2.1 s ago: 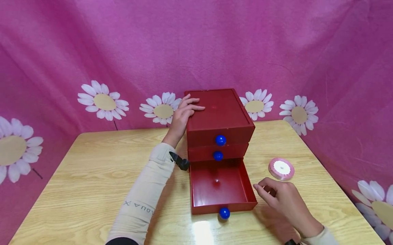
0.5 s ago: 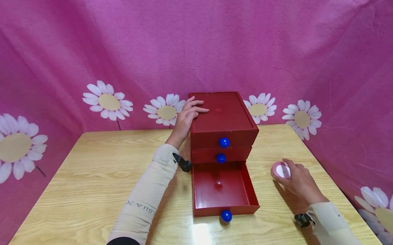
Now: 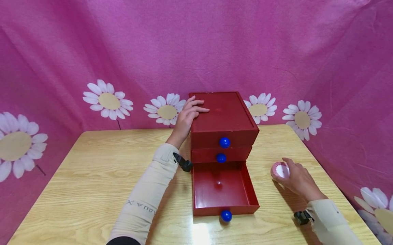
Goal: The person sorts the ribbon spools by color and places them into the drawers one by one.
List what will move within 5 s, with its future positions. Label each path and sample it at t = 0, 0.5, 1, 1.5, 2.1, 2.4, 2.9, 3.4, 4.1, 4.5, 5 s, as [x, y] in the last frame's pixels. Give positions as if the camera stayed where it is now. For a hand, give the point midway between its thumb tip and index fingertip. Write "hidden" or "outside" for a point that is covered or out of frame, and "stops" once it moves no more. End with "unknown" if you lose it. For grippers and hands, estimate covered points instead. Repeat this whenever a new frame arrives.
pink ribbon spool: [281, 171] [279, 170] [275, 170] [272, 168] [267, 169] [264, 170] [254, 173] [244, 175] [232, 178] [228, 180] [224, 182]
right hand: [277, 166] [274, 166] [270, 166] [267, 166] [262, 167] [258, 167] [248, 170] [238, 173] [227, 178] [224, 180] [220, 182]

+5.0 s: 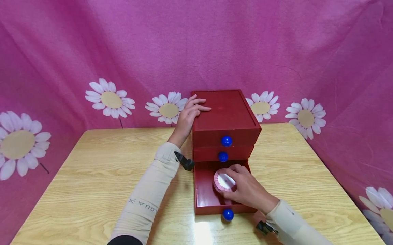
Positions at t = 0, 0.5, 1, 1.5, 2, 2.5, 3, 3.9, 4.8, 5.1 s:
right hand: [222, 181] [220, 182] [220, 182] [221, 182] [224, 179] [228, 179] [230, 183] [233, 201] [229, 215] [227, 217]

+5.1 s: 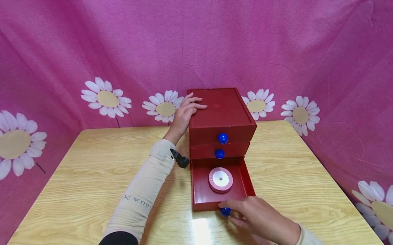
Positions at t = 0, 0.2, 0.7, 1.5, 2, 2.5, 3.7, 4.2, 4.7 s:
pink ribbon spool: [220, 179] [220, 179] [220, 179] [220, 179] [220, 179] [220, 179] [220, 171] [219, 167] [219, 164]
red drawer with blue knob: [222, 187] [222, 187] [222, 187] [222, 187] [222, 187] [222, 187] [221, 181] [221, 178] [221, 176]
right hand: [224, 213] [224, 215] [223, 217] [222, 212] [222, 212] [222, 212] [222, 200] [221, 194] [222, 188]

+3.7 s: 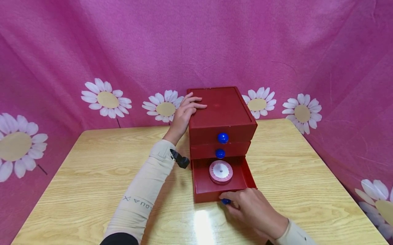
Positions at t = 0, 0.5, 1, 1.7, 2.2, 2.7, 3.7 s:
pink ribbon spool: [221, 171] [220, 167] [219, 164] [219, 162] [218, 161] [217, 159] hidden
red drawer with blue knob: [222, 181] [222, 178] [221, 175] [221, 173] [220, 172] [219, 170] [219, 167]
right hand: [223, 200] [222, 194] [222, 188] [221, 184] [220, 181] [219, 179] [218, 174]

